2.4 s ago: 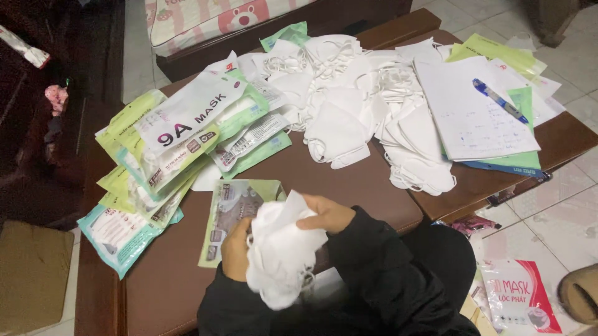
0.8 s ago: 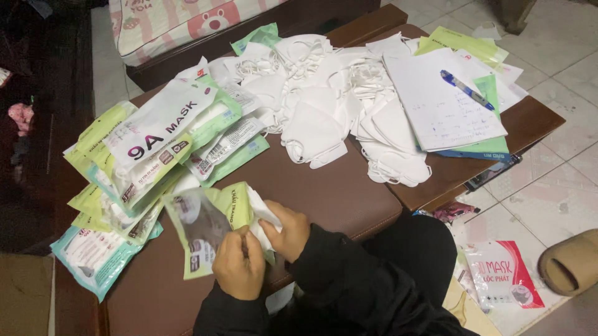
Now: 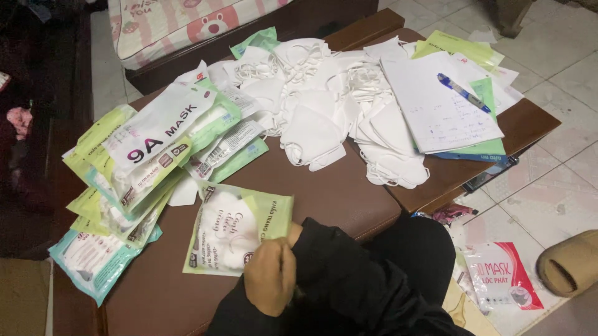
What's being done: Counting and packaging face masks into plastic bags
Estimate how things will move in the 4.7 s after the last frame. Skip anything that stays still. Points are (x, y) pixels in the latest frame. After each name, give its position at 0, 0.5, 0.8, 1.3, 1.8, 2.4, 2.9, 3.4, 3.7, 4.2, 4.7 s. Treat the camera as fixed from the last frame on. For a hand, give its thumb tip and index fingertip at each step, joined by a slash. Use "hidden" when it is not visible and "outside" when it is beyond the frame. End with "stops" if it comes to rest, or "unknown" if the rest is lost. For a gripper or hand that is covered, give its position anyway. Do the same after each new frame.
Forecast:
green plastic mask bag: (238, 231) (243, 225) (253, 233) (259, 247) (248, 242) (196, 174) (170, 129) stops
bundle of white masks: (229, 229) (231, 218) (243, 223) (267, 262) (261, 257) (214, 186) (175, 137) hidden hidden hidden hidden
left hand: (285, 246)/(286, 254) (282, 286)/(271, 229) (238, 261)/(261, 233) (224, 266)/(235, 267) (210, 249)/(221, 259) (146, 267)/(153, 248) (240, 192)/(243, 186) (282, 143)/(284, 140) (275, 138)/(273, 130) (262, 141)/(268, 139) (268, 147)/(239, 122)
right hand: (257, 227)/(256, 226) (266, 218)/(262, 219) (273, 217)/(266, 220) (292, 221)/(289, 223) (287, 202)/(287, 213) (239, 190)/(237, 167) (221, 116)/(230, 106) (307, 121)/(307, 110) (302, 116)/(300, 112) (301, 141)/(305, 134) (316, 131)/(325, 113)

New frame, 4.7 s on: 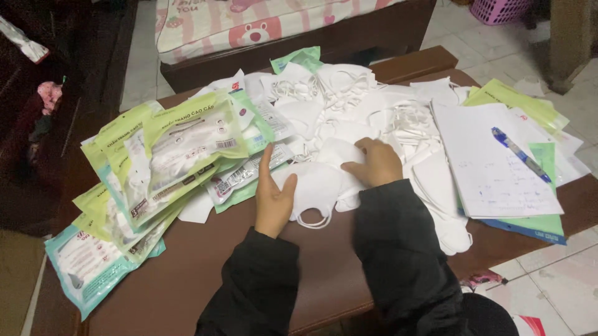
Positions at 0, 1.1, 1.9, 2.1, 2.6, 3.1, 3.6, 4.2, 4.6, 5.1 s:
white folded mask: hidden (345, 142) (328, 176) (315, 186) hidden hidden hidden hidden hidden hidden
white folded mask: hidden hidden hidden hidden (346, 146) (307, 182) hidden hidden hidden hidden
white folded mask: hidden hidden hidden hidden hidden hidden (347, 147) (344, 145) (355, 149) (316, 186)
left hand: (293, 178)/(266, 145) (287, 175)/(285, 162) (268, 161)/(289, 169) (290, 175)/(289, 174) (282, 178)/(287, 165) (294, 169)/(292, 168) (287, 178)/(290, 170) (290, 180)/(292, 170) (285, 171)/(286, 168) (292, 174)/(291, 172)
right hand: (345, 165)/(358, 147) (337, 158)/(350, 140) (336, 150)/(335, 145) (319, 162)/(321, 159) (350, 161)/(354, 156) (317, 161)/(317, 157) (359, 158)/(377, 141) (368, 141)/(369, 139) (380, 122)/(376, 120) (348, 144)/(358, 138)

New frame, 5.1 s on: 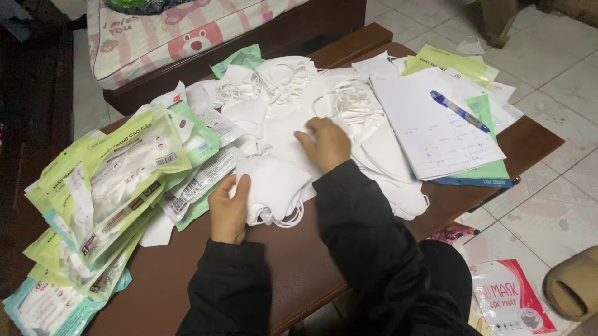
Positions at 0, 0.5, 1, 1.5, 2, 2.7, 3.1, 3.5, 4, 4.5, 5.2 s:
stack of white masks: (273, 189) (269, 187) (270, 189) (265, 192) (276, 193) (275, 200) (267, 202) (272, 198) (275, 193) (253, 180) (254, 181)
white folded mask: hidden (290, 137) (289, 139) (299, 149) (280, 186) (278, 178) (288, 186) (275, 195) hidden hidden hidden
left hand: (246, 175)/(247, 173) (243, 177)/(244, 174) (245, 182)/(247, 171) (239, 181)/(239, 170) (242, 169)/(254, 170) (246, 174)/(252, 174) (239, 172)/(248, 179) (252, 168)/(253, 171) (264, 182)/(261, 173) (241, 177)/(238, 170) (245, 177)/(242, 169)
right hand: (298, 134)/(307, 126) (315, 139)/(319, 127) (307, 141)/(308, 134) (317, 113)/(315, 110) (284, 150)/(282, 146) (290, 130)/(290, 128) (287, 134)/(292, 134) (266, 154)/(276, 152) (272, 145)/(272, 141) (305, 150)/(321, 127) (333, 103)/(331, 99)

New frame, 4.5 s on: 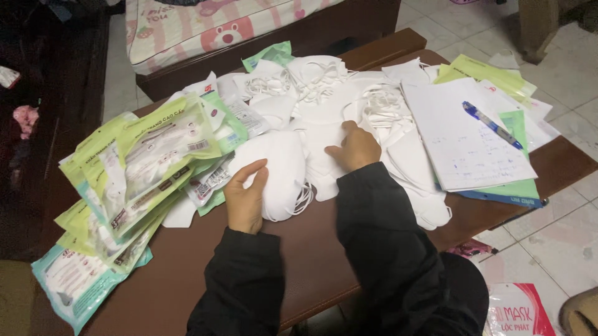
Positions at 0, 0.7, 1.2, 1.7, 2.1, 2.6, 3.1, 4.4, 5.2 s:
stack of white masks: (275, 174) (275, 175) (290, 188) (259, 170) (272, 176) (296, 181) (314, 167) (293, 182) (275, 171)
small pile of white masks: (320, 140) (320, 140) (320, 140) (318, 127) (326, 101) (369, 101) (367, 102) (372, 101) (372, 101)
white folded mask: hidden (339, 120) (294, 179) hidden hidden hidden hidden hidden hidden
white folded mask: hidden hidden hidden hidden hidden hidden hidden (315, 162) (278, 167)
left hand: (263, 169)/(261, 162) (267, 169)/(265, 162) (275, 171)/(273, 173) (234, 161)/(238, 161) (248, 163)/(252, 164) (276, 166)/(277, 170) (304, 153)/(299, 154) (260, 148)/(283, 151) (256, 170)/(256, 157)
right hand: (328, 149)/(346, 128) (362, 104)/(361, 100) (311, 137)/(307, 134) (302, 161)/(301, 128) (340, 129)/(327, 107) (351, 146)/(349, 138) (371, 127)/(386, 114) (334, 134)/(335, 132) (315, 158)/(328, 135)

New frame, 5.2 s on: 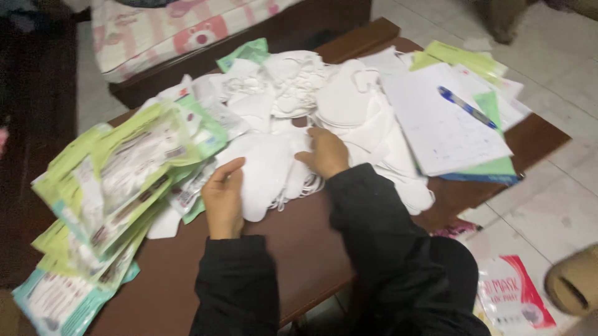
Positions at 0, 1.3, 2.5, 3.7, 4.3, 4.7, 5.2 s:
stack of white masks: (260, 173) (255, 166) (246, 169) (255, 168) (251, 175) (267, 182) (268, 181)
white folded mask: hidden (299, 150) (299, 131) (255, 162) hidden hidden hidden
white folded mask: hidden hidden hidden (296, 136) (290, 139) (276, 163) (274, 153)
left hand: (240, 173)/(239, 160) (227, 163)/(228, 163) (231, 160)/(232, 158) (241, 169)/(239, 159) (240, 162)/(239, 158) (242, 161)/(250, 159) (242, 162)/(251, 167)
right hand: (299, 155)/(310, 131) (294, 156)/(307, 132) (332, 108)/(328, 107) (298, 138)/(302, 130) (304, 130)/(311, 123) (285, 155)/(289, 146) (285, 140)/(295, 136)

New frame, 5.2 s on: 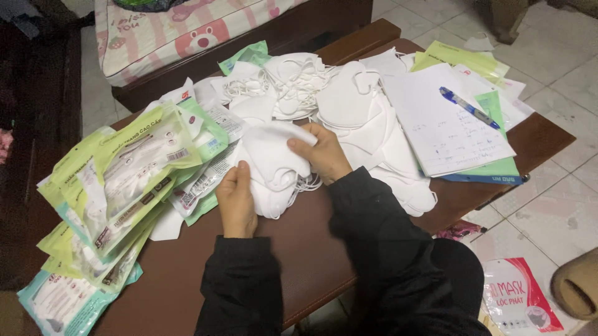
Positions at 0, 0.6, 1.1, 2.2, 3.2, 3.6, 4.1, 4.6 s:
stack of white masks: (269, 182) (268, 177) (257, 167) (253, 168) (254, 169) (259, 174) (266, 174) (271, 176)
white folded mask: (276, 154) (270, 157) (257, 155) hidden hidden hidden hidden hidden
white folded mask: hidden hidden hidden (298, 151) (306, 150) (317, 123) (270, 163) (273, 167)
left hand: (243, 163)/(253, 168) (230, 158)/(246, 152) (247, 168)/(248, 159) (244, 168)/(239, 159) (243, 169)/(240, 159) (245, 165)/(244, 160) (248, 168)/(248, 166) (256, 174)/(260, 159)
right hand: (286, 141)/(296, 137) (278, 156)/(289, 123) (290, 161)/(293, 137) (297, 154)/(311, 134) (323, 132)/(322, 123) (347, 107)/(347, 102) (303, 143)/(316, 125) (298, 153)/(312, 125)

